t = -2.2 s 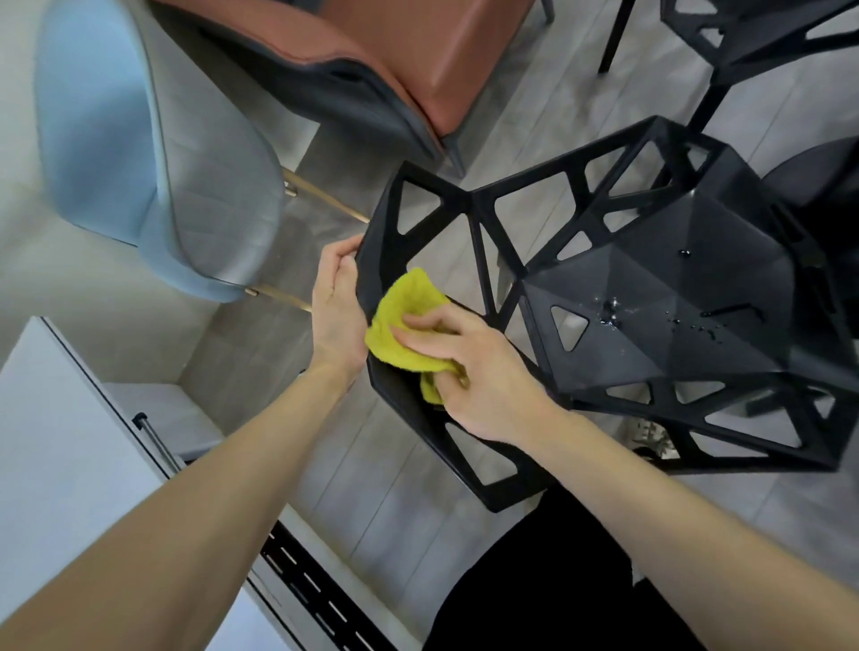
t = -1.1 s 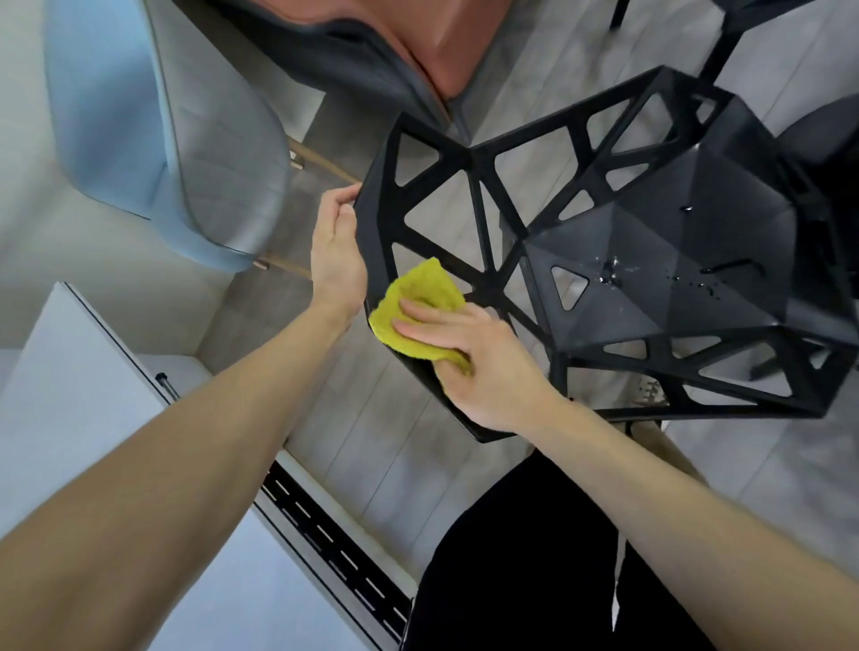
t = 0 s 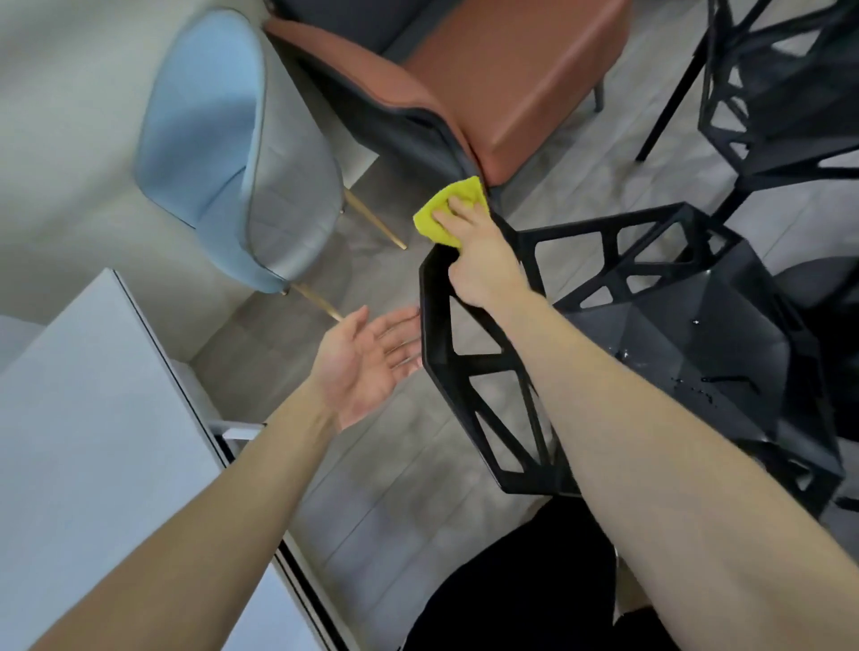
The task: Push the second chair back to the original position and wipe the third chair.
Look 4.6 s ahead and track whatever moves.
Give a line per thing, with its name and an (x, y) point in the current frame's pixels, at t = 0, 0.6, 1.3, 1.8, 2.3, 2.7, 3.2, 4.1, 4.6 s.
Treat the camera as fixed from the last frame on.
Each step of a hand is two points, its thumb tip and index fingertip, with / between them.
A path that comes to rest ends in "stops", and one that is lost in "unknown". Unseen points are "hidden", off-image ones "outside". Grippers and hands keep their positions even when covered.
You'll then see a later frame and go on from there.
yellow cleaning cloth: (450, 211) (419, 282) (423, 293) (424, 339) (444, 389) (534, 373) (491, 335) (524, 345) (505, 332)
left hand: (369, 313)/(418, 323) (375, 389)/(381, 381) (356, 342)/(372, 311) (387, 338)/(438, 275) (389, 330)/(434, 277) (434, 309)/(415, 273) (420, 307)/(403, 268) (423, 303)/(405, 264) (427, 303)/(405, 261)
right hand: (466, 264)/(434, 217) (450, 338)/(404, 296) (453, 350)/(408, 301) (449, 397)/(401, 332) (479, 462)/(424, 399) (561, 406)/(545, 345) (513, 373)/(488, 335) (532, 365)/(528, 334) (508, 368)/(501, 325)

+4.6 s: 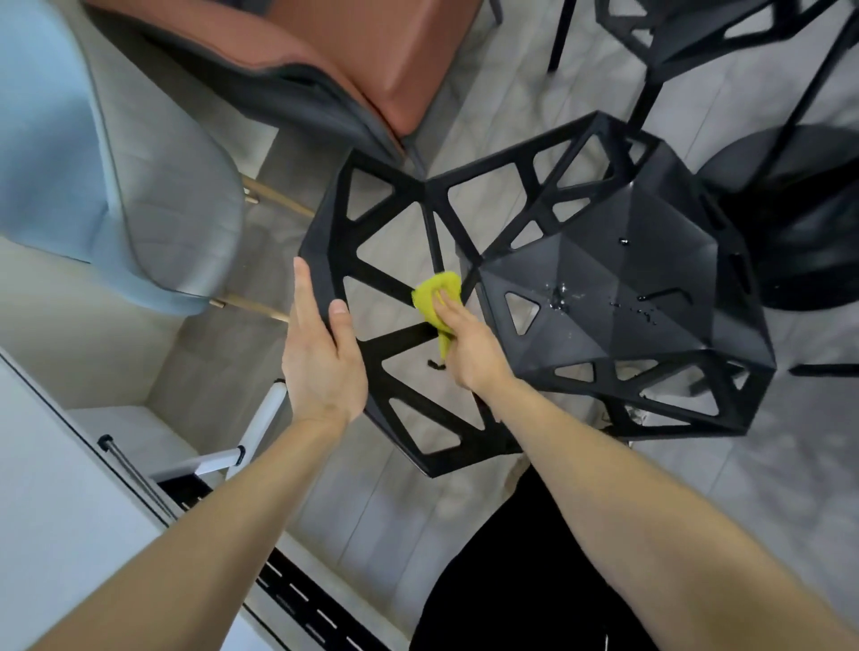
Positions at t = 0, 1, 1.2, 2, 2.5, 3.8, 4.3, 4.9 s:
yellow cleaning cloth: (438, 302) (436, 215) (474, 302) (468, 247) (478, 266) (466, 321) (495, 345) (506, 362)
left hand: (331, 301)/(292, 259) (363, 169)/(356, 146) (364, 167)/(360, 148) (358, 167)/(360, 150) (358, 166)/(358, 147) (425, 327)/(453, 266) (433, 329)/(444, 280) (434, 331)/(448, 276)
right hand: (450, 340)/(431, 295) (439, 264)/(431, 211) (488, 310)/(480, 281) (489, 265)/(470, 240) (480, 294)/(478, 259) (483, 358)/(462, 325) (504, 371)/(487, 336) (518, 378)/(503, 349)

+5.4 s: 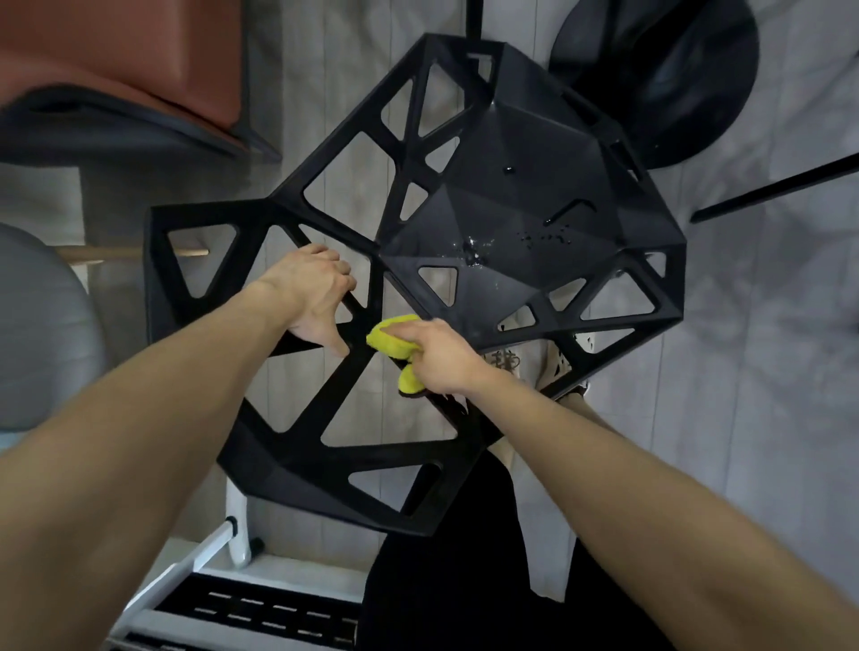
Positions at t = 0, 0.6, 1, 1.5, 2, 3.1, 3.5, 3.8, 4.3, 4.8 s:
yellow cleaning cloth: (397, 346) (458, 389) (415, 313) (426, 275) (449, 57) (415, 65) outside (493, 49) (500, 95) (483, 95)
black geometric lattice chair: (456, 264) (457, 265) (455, 260) (448, 254) (454, 243) (449, 234) (452, 234) (448, 236) stops
left hand: (362, 356)/(347, 292) (361, 354)/(349, 288) (358, 356)/(349, 288) (353, 356)/(361, 278) (333, 141)/(346, 156) (323, 147)/(349, 147) (323, 147)/(349, 150) (329, 149)/(345, 154) (334, 146)/(354, 132) (330, 141)/(352, 121)
right hand: (421, 369)/(385, 335) (481, 388)/(437, 374) (422, 306)/(405, 292) (427, 281)/(433, 256) (467, 69)/(473, 29) (408, 101)/(403, 47) (513, 11)/outside (496, 97)/(473, 55) (494, 123)/(484, 86) (495, 114)/(485, 82)

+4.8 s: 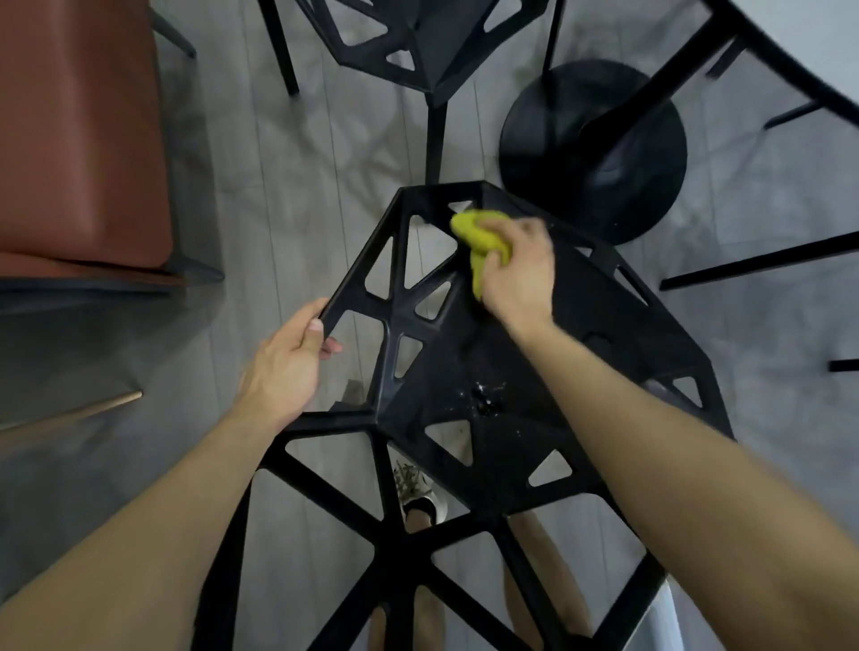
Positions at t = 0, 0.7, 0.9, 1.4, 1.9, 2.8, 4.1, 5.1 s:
yellow cleaning cloth: (482, 242) (503, 219) (420, 347) (412, 238) (416, 287) (441, 334) (378, 286) (403, 396)
left hand: (310, 317)/(338, 296) (310, 316)/(339, 301) (309, 315)/(336, 296) (309, 316)/(333, 295) (311, 313)/(331, 293) (312, 311)/(336, 292) (308, 318)/(337, 317) (311, 315)/(333, 313)
right hand: (500, 262)/(481, 227) (494, 263)/(502, 210) (417, 374)/(400, 335) (409, 266)/(405, 220) (413, 326)/(403, 283) (428, 361)/(439, 319) (387, 328)/(363, 278) (403, 431)/(385, 409)

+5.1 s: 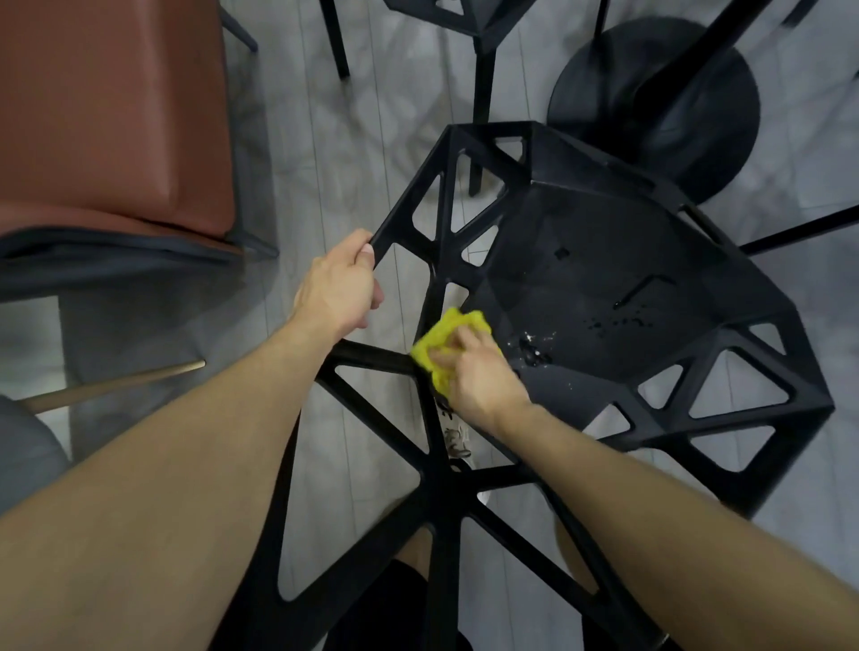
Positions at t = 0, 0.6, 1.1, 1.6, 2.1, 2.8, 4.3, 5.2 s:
yellow cleaning cloth: (448, 342) (437, 357) (420, 370) (377, 357) (343, 346) (371, 257) (819, 455) outside
black geometric lattice chair: (517, 369) (515, 370) (516, 369) (512, 375) (511, 374) (508, 376) (537, 397) (537, 397)
left hand: (360, 247)/(381, 250) (360, 248)/(381, 249) (361, 249)/(383, 249) (244, 381)/(257, 407) (247, 373)/(263, 399) (246, 374)/(251, 405) outside/(765, 458) outside
right hand: (449, 377)/(430, 356) (441, 374)/(421, 353) (444, 370)/(408, 353) (398, 374)/(364, 348) (363, 381)/(321, 349) (393, 290)/(357, 258) outside/(723, 320) (854, 385)/(855, 371)

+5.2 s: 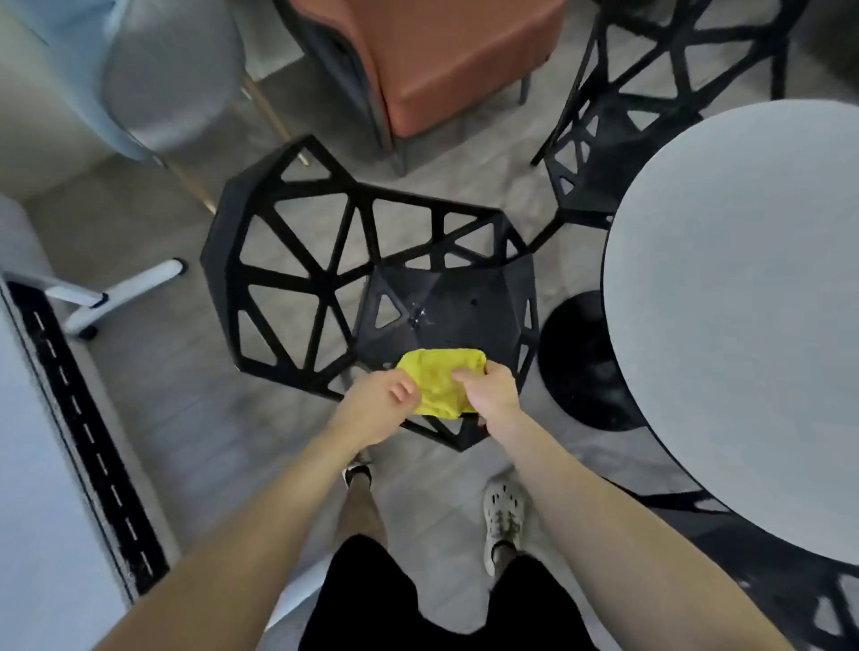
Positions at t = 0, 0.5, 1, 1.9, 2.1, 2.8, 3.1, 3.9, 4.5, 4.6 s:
yellow cleaning cloth: (440, 380) (496, 405) (417, 382) (375, 346) (363, 336) (366, 270) (364, 325) (307, 274) (308, 279) (327, 261)
black geometric lattice chair: (396, 302) (402, 310) (352, 292) (340, 264) (335, 260) (330, 253) stops
left hand: (417, 396)/(415, 399) (427, 434)/(432, 438) (289, 397)/(304, 406) (251, 371)/(267, 377) stops
right hand: (453, 373)/(460, 376) (509, 406)/(512, 395) (418, 356)/(426, 355) (355, 370)/(341, 346) (341, 359)/(327, 336) (345, 299)/(337, 273) (352, 354)/(336, 323) (294, 298)/(276, 274) (293, 299)/(278, 276) (314, 280)/(299, 258)

